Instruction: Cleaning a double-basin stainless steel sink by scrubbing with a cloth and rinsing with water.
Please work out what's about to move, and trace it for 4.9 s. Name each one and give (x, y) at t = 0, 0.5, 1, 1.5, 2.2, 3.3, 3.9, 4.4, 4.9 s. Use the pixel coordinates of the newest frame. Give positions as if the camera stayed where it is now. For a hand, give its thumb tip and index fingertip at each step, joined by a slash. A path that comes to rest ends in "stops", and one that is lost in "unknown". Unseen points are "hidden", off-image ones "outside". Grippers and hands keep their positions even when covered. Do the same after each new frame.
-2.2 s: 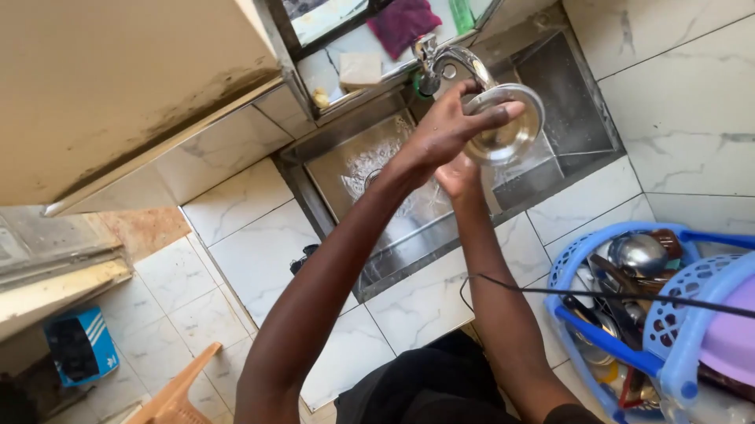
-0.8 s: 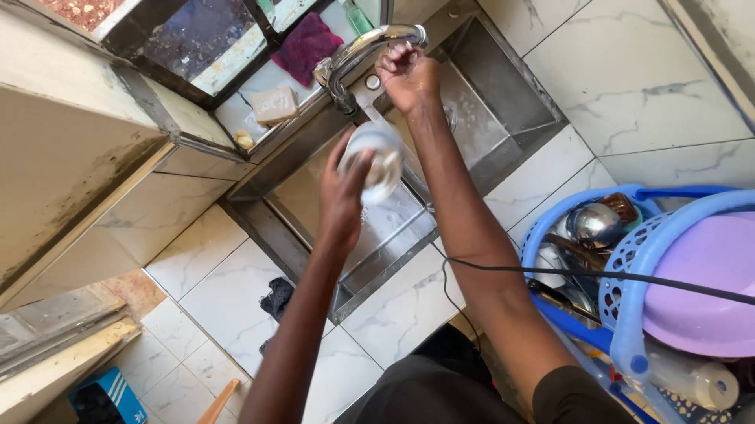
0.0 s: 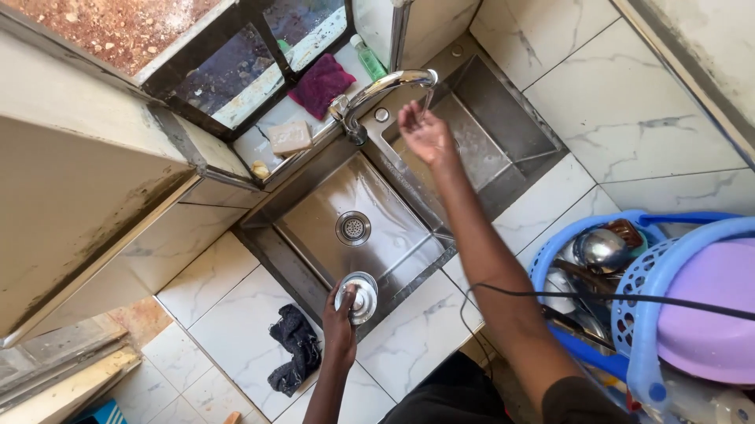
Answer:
round metal sink strainer: (356, 297) (350, 312) (346, 312) (344, 322) (340, 319) (336, 320) (336, 326) stops
left hand: (352, 288)/(342, 280) (344, 304)/(334, 296) (339, 304)/(331, 296) (338, 314)/(331, 305) (333, 310)/(328, 304) (329, 313)/(324, 306) stops
right hand: (419, 110)/(417, 101) (435, 77)/(441, 74) (501, 93)/(499, 86) (416, 96)/(425, 92) (572, 102)/(569, 93) (516, 54)/(525, 46) (553, 143)/(553, 134) (414, 88)/(421, 91) (451, 79)/(453, 70)

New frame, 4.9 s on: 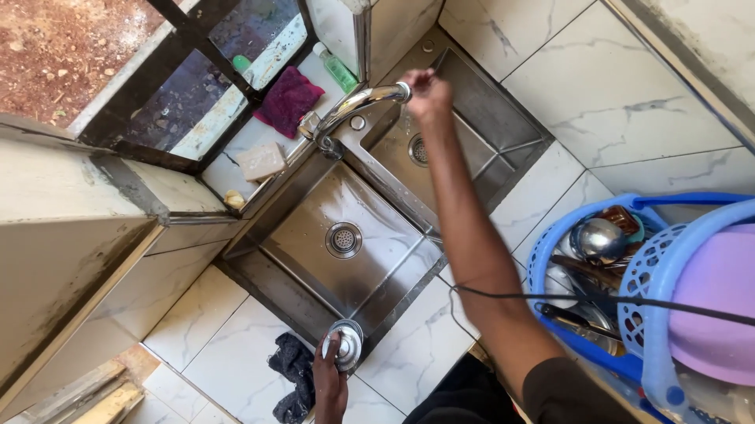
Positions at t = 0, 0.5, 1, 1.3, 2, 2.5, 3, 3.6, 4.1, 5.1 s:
right hand: (429, 76)/(430, 67) (465, 65)/(457, 62) (399, 77)/(398, 74) (367, 105)/(356, 113) (407, 98)/(409, 90) (440, 182)/(449, 190) (451, 160)/(444, 164) (408, 89)/(413, 86) (455, 213)/(457, 211) (394, 270)/(413, 234)

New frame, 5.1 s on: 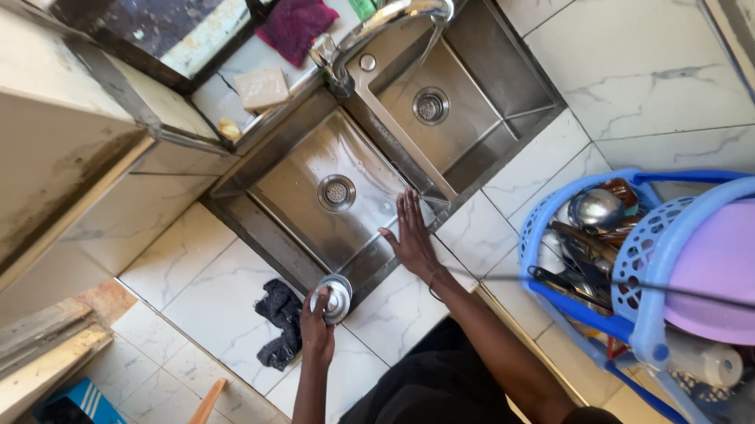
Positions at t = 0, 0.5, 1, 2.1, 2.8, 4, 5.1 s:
round metal sink strainer: (333, 299) (332, 296) (331, 300) (339, 289) (403, 95) (391, 127) (384, 154)
curved chrome faucet spout: (395, 13) (395, 13) (395, 13) (395, 13) (395, 13) (370, 81) (393, 63)
left hand: (325, 295)/(318, 285) (324, 288)/(318, 278) (324, 293)/(318, 284) (332, 280)/(326, 272) (397, 105)/(396, 105) (395, 126)/(386, 119) (373, 144)/(372, 151)
right hand: (386, 229)/(409, 194) (426, 76)/(414, 72) (417, 41)/(413, 38) (409, 38)/(413, 39) (376, 88)/(378, 104) (401, 89)/(375, 93) (393, 131)/(385, 123)

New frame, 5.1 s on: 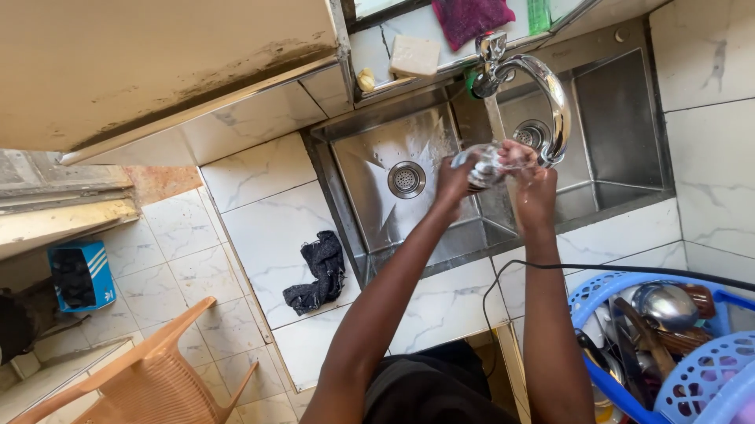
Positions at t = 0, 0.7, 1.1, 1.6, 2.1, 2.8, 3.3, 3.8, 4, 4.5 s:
round metal sink strainer: (481, 166) (436, 223) (428, 222) (379, 173) (393, 222) (396, 258) (390, 256) stops
curved chrome faucet spout: (551, 88) (531, 96) (478, 53) (483, 65) stops
left hand: (479, 153)/(469, 158) (432, 210)/(421, 207) (423, 209)/(417, 207) (373, 163)/(367, 163) (397, 215)/(389, 207) (391, 273)/(396, 248) (381, 272)/(392, 248) (383, 265)/(392, 246) (384, 268)/(394, 248) (392, 263)/(396, 245)
right hand: (517, 151)/(509, 140) (526, 125)/(531, 93) (468, 56)/(481, 33) (438, 95)/(420, 90) (384, 97)/(388, 105) (365, 145)/(383, 124) (364, 159)/(353, 133) (363, 152)/(353, 141) (386, 133)/(387, 135) (403, 115)/(399, 116)

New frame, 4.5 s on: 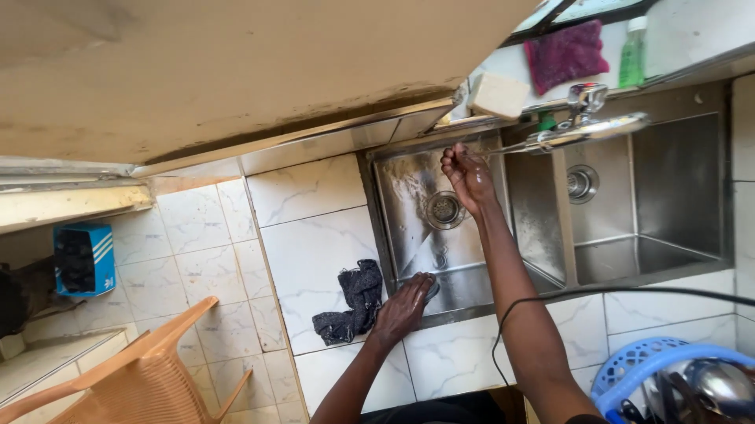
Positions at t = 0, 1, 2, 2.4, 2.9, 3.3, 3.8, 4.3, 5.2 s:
round metal sink strainer: (429, 286) hidden (494, 193) (473, 213) (434, 271) (435, 300) (441, 290) stops
curved chrome faucet spout: (604, 128) (604, 128) (629, 162) (632, 158) (645, 170) stops
left hand: (426, 298)/(433, 279) (463, 128)/(465, 147) (503, 190)/(503, 179) (480, 209)/(474, 196) (434, 282)/(428, 262) (423, 309)/(434, 288) (441, 308)/(433, 271) (422, 305)/(433, 277) (431, 299)/(434, 277)
right hand: (457, 147)/(453, 148) (464, 136)/(463, 153) (613, 176)/(563, 160) (546, 159)/(543, 168) (446, 255)/(444, 256) (415, 217)/(421, 190) (454, 176)/(476, 147) (391, 221)/(384, 193) (448, 204)/(466, 169)

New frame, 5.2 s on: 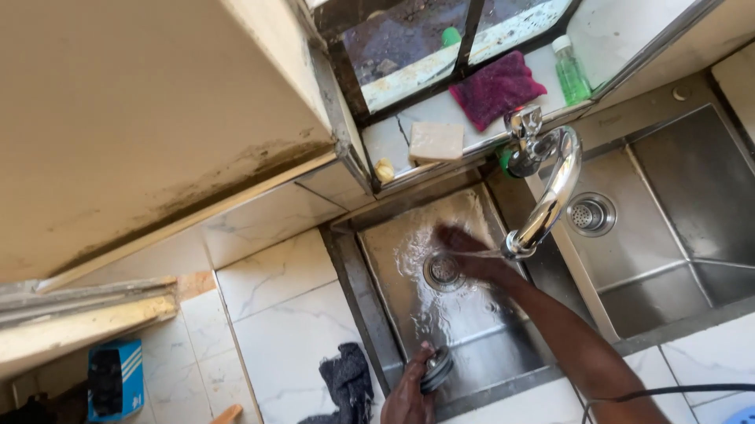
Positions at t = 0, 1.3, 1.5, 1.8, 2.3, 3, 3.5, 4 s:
round metal sink strainer: (435, 370) (437, 368) (437, 376) (436, 371) (437, 366) (440, 311) (443, 273) (525, 202)
curved chrome faucet spout: (563, 179) (563, 179) (563, 179) (563, 179) (563, 179) (563, 179) (563, 179) (546, 169)
left hand: (432, 383)/(427, 355) (431, 391)/(424, 361) (427, 393)/(427, 361) (424, 395)/(427, 361) (437, 383)/(427, 355) (447, 268)/(443, 266) (443, 249)/(447, 251) (447, 213)/(467, 178)
right hand: (438, 264)/(452, 224) (405, 303)/(373, 286) (422, 284)/(395, 271) (393, 301)/(384, 273) (439, 231)/(440, 236) (443, 266)/(437, 260) (442, 265)/(448, 245) (518, 210)/(516, 170)

